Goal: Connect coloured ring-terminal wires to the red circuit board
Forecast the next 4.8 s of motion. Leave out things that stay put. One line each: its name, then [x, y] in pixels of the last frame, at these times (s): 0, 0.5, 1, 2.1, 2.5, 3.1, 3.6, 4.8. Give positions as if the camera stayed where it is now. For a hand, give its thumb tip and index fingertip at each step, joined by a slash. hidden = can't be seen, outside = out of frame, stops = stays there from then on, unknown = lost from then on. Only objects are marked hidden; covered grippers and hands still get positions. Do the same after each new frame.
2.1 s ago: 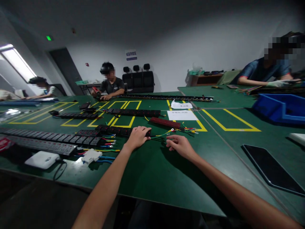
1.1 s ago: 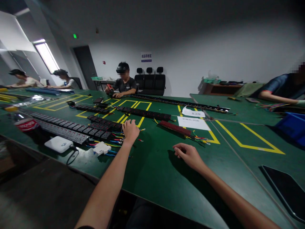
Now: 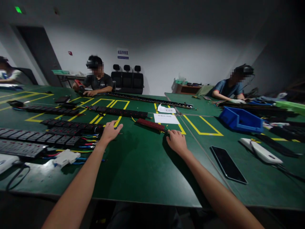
red circuit board with coloured wires: [150, 125] [150, 125] [150, 125] [145, 127] [144, 128] [143, 129] [141, 137] [135, 135]
left hand: [122, 125]/[116, 122] [127, 131]/[118, 123] [121, 128]/[115, 122] [126, 127]/[126, 122] [128, 128]/[129, 125] [130, 131]/[132, 128] [142, 142]/[143, 133] [139, 137]/[138, 132]
right hand: [169, 137]/[168, 131] [169, 132]/[173, 130] [172, 133]/[174, 132] [164, 137]/[164, 137] [164, 134]/[163, 136] [158, 142]/[157, 142] [163, 140]/[159, 138] [164, 135]/[166, 134]

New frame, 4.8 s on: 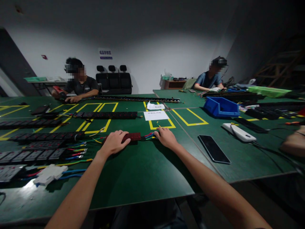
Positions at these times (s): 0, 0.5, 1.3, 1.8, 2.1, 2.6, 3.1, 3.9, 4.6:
right hand: [155, 132]/[157, 131] [155, 133]/[157, 133] [154, 133]/[157, 133] [151, 139]/[154, 130] [153, 139]/[154, 137] [151, 138]/[151, 138] [153, 135]/[154, 136] [158, 137]/[155, 137] [158, 136]/[155, 134]

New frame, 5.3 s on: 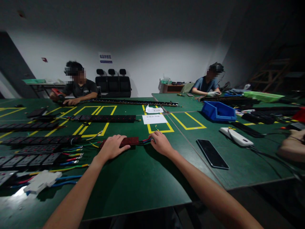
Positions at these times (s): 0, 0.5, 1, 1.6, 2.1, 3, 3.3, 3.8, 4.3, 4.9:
right hand: [153, 140]/[149, 138] [153, 140]/[152, 141] [153, 140]/[151, 140] [153, 140]/[150, 140] [153, 142]/[149, 134] [153, 139]/[154, 138] [154, 138]/[154, 139] [150, 141]/[150, 146] [148, 144]/[148, 147] [149, 147]/[148, 147]

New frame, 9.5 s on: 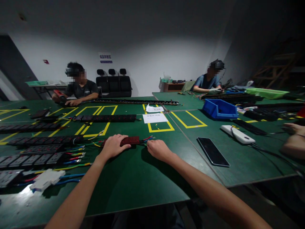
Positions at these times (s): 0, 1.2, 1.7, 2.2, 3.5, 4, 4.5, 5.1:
right hand: [148, 147]/[149, 148] [149, 147]/[149, 147] [149, 147]/[148, 146] [149, 147]/[148, 146] [152, 135]/[154, 141] [151, 136]/[153, 142] [152, 138]/[153, 138] [152, 138]/[153, 138]

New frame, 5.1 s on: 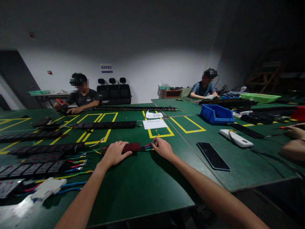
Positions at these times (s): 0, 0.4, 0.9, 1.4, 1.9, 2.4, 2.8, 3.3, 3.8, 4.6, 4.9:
right hand: [153, 144]/[154, 143] [154, 144]/[153, 142] [154, 144]/[150, 139] [154, 143]/[151, 140] [154, 144]/[149, 139] [154, 144]/[148, 137] [154, 144]/[149, 138] [153, 144]/[150, 140] stops

